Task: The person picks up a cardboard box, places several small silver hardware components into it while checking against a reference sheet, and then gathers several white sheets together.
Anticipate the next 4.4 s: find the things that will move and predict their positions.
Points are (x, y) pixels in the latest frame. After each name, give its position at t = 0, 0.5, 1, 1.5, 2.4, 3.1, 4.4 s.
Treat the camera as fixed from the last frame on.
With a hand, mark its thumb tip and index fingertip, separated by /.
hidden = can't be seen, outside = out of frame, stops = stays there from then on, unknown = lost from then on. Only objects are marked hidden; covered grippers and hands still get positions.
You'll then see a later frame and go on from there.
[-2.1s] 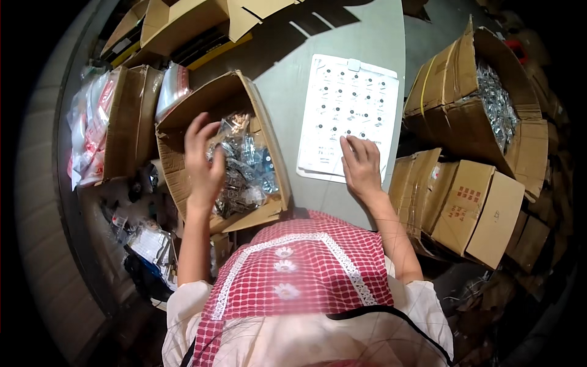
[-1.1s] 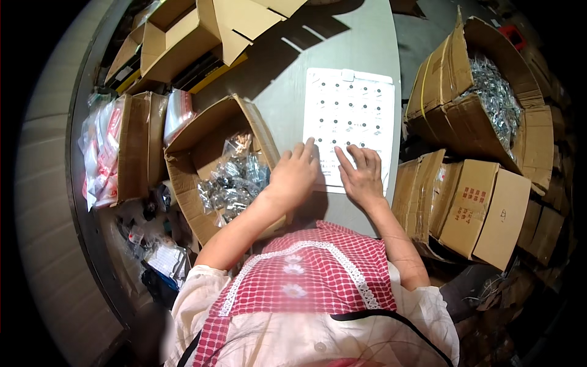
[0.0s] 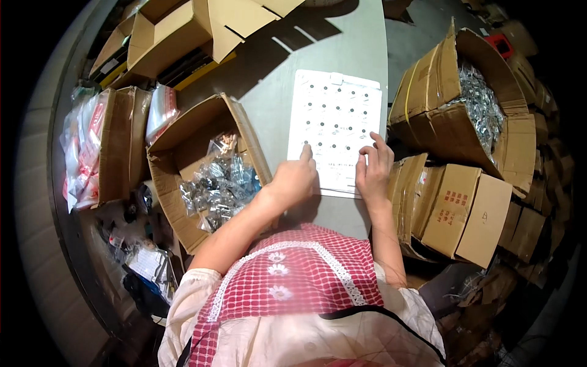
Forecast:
left hand: (303, 186)/(304, 162) (303, 187)/(304, 163) (303, 185)/(304, 164) (303, 187)/(304, 164) (307, 181)/(306, 163) (307, 175)/(306, 161) (320, 168)/(322, 134)
right hand: (362, 159)/(362, 153) (361, 159)/(361, 151) (361, 159)/(362, 151) (359, 158)/(360, 150) (338, 133)/(346, 139) (343, 134)/(344, 139) (335, 133)/(347, 139)

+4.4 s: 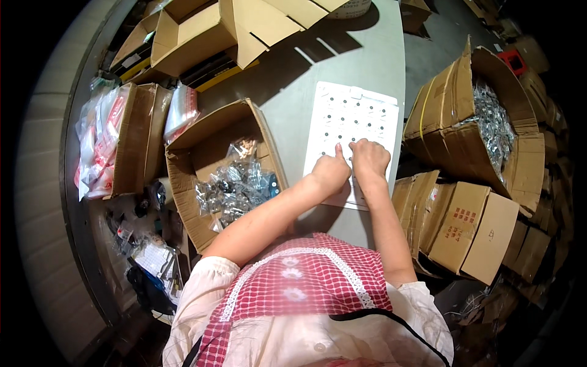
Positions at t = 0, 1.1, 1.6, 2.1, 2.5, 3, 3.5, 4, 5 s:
left hand: (334, 179)/(338, 146) (336, 175)/(337, 151) stops
right hand: (350, 146)/(362, 153) (353, 146)/(362, 150) (351, 145)/(363, 150) (353, 149)/(365, 154) (367, 150)/(368, 143) (371, 146)/(368, 132) (356, 146)/(360, 126) (349, 145)/(357, 127) (346, 144)/(357, 125)

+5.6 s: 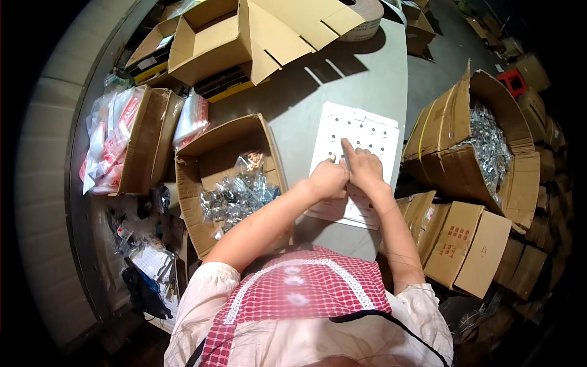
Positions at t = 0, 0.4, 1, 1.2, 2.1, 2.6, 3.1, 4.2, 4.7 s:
left hand: (337, 188)/(339, 163) (339, 186)/(337, 182) (336, 187)/(334, 186) (336, 185)/(338, 172) (334, 185)/(339, 162) (335, 182)/(339, 160) (335, 182)/(339, 160) (201, 189)/(185, 170) (201, 227)/(183, 215)
right hand: (344, 160)/(344, 138) (349, 167)/(333, 141) (346, 163)/(336, 130) (344, 162)/(347, 130) (368, 170)/(377, 140) (380, 185)/(371, 164) (391, 328)/(394, 313) (357, 228)/(383, 193) (358, 219)/(379, 186)

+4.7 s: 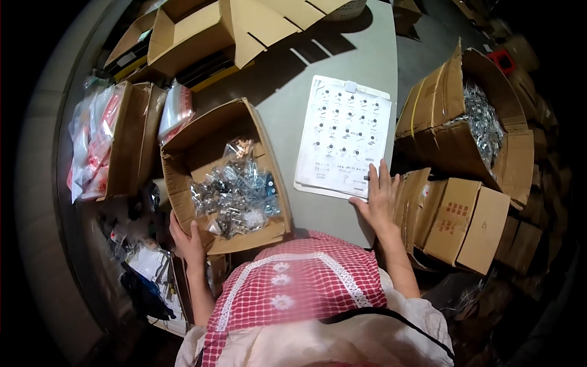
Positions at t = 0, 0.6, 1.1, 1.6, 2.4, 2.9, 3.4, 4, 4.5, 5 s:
clipboard with white reference sheets: (344, 137) (338, 77) stops
open shallow cardboard box: (227, 178) (225, 178) (225, 179) (223, 142) (254, 149) (156, 196) (186, 229) (202, 229) (207, 230) (211, 232)
clear bag of silver brackets: hidden hidden hidden hidden hidden (321, 155) (340, 152) (351, 162) (227, 248) (227, 248)
left hand: (193, 222)/(174, 211) (188, 222)/(188, 211) (188, 232)/(195, 221) (227, 208)/(169, 166) (233, 217)/(198, 222) (133, 258)/(130, 231) (164, 285)/(158, 259) (179, 286)/(173, 261) (190, 291)/(186, 267) (199, 295)/(195, 274)
right hand: (354, 200)/(374, 165) (357, 131)/(369, 114) (284, 192)/(289, 161) (286, 171)/(292, 158) (347, 148)/(354, 133) (321, 175)/(339, 148) (359, 152)/(357, 146) (371, 158)/(361, 151) (306, 153)/(305, 135) (296, 161)/(308, 140)

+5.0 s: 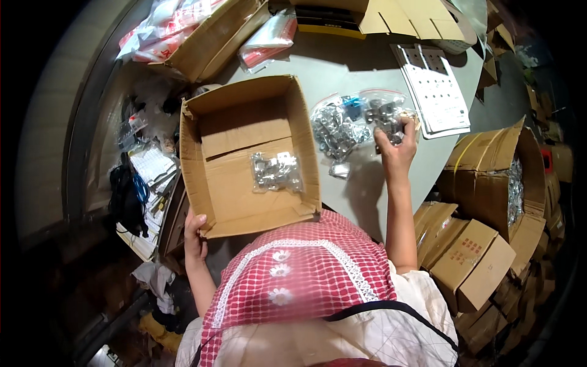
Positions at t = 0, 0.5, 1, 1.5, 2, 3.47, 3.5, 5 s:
open shallow cardboard box: (250, 158) (253, 159) (260, 160) (260, 159) (260, 156) (260, 153) stops
large zip bag of silver hardware: (384, 112) (263, 171) stops
clear bag of metal fittings: (336, 131) (335, 129) (335, 129) (353, 121) (257, 204) stops
clear bag of bluish silver screws: hidden hidden hidden (322, 126) (322, 126) (323, 128) (322, 128) (237, 166)
bag of blue metal plates: (352, 105) (352, 105) (352, 105) (352, 105) (352, 105) (352, 105) (352, 105) (352, 92)
left hand: (202, 217)/(204, 196) (210, 221)/(211, 199) (224, 225)/(226, 206) (224, 219)/(227, 204) (222, 215)/(226, 203) (230, 208)/(231, 199) (231, 207)/(231, 198) (233, 203)/(234, 196)
right hand: (374, 133)/(390, 122) (344, 141)/(355, 125) (343, 135)/(352, 121) (373, 125)/(374, 120) (337, 164)/(331, 153) (329, 128)/(330, 109) (328, 126)/(328, 108) (349, 105)/(360, 97)

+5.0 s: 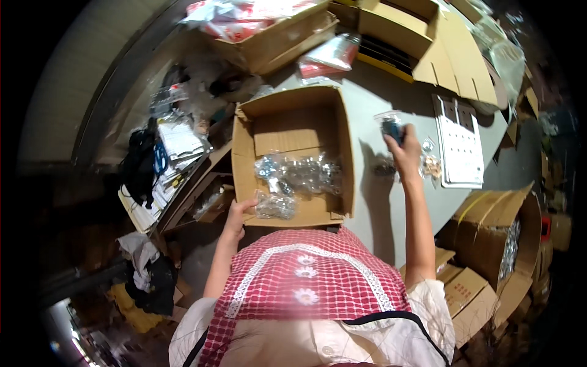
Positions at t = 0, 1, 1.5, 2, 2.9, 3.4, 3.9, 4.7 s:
open shallow cardboard box: (293, 158) (293, 157) (291, 156) (292, 156) (290, 155) (291, 154) (290, 153) (344, 154)
bag of blue metal plates: (392, 128) (310, 142) stops
small bag of dark hardware: (384, 167) (382, 164) (310, 180) (310, 180) (310, 180) (310, 180) (310, 180) hidden
small bag of silver fasteners: hidden (395, 155) (399, 171) (380, 180) hidden hidden hidden hidden
small bag of long silver screws: (412, 153) (412, 153) (412, 153) (412, 153) (401, 146) (372, 178) (372, 178) hidden
small bag of white and silver pieces: hidden hidden (419, 151) (419, 151) (419, 151) (399, 159) (390, 158) hidden
tiny bag of metal pieces: (427, 146) (427, 146) (427, 146) (427, 146) (427, 146) (427, 146) (409, 147) hidden
small bag of wooden dowels: (432, 166) (432, 166) (432, 166) (432, 166) (432, 166) (432, 166) (431, 162) (467, 171)
left hand: (254, 200)/(255, 194) (252, 200)/(253, 194) (250, 201)/(251, 193) (249, 199)/(251, 194) (248, 198)/(250, 194) (247, 199)/(248, 194) (246, 196)/(249, 193) (304, 201)/(295, 167)
right hand: (386, 139)/(397, 135) (382, 175)/(382, 151) (380, 167)/(394, 144) (385, 191)/(384, 187) (384, 163)/(393, 141) (392, 161)/(404, 150) (407, 156)/(429, 143) (459, 174)/(475, 166)

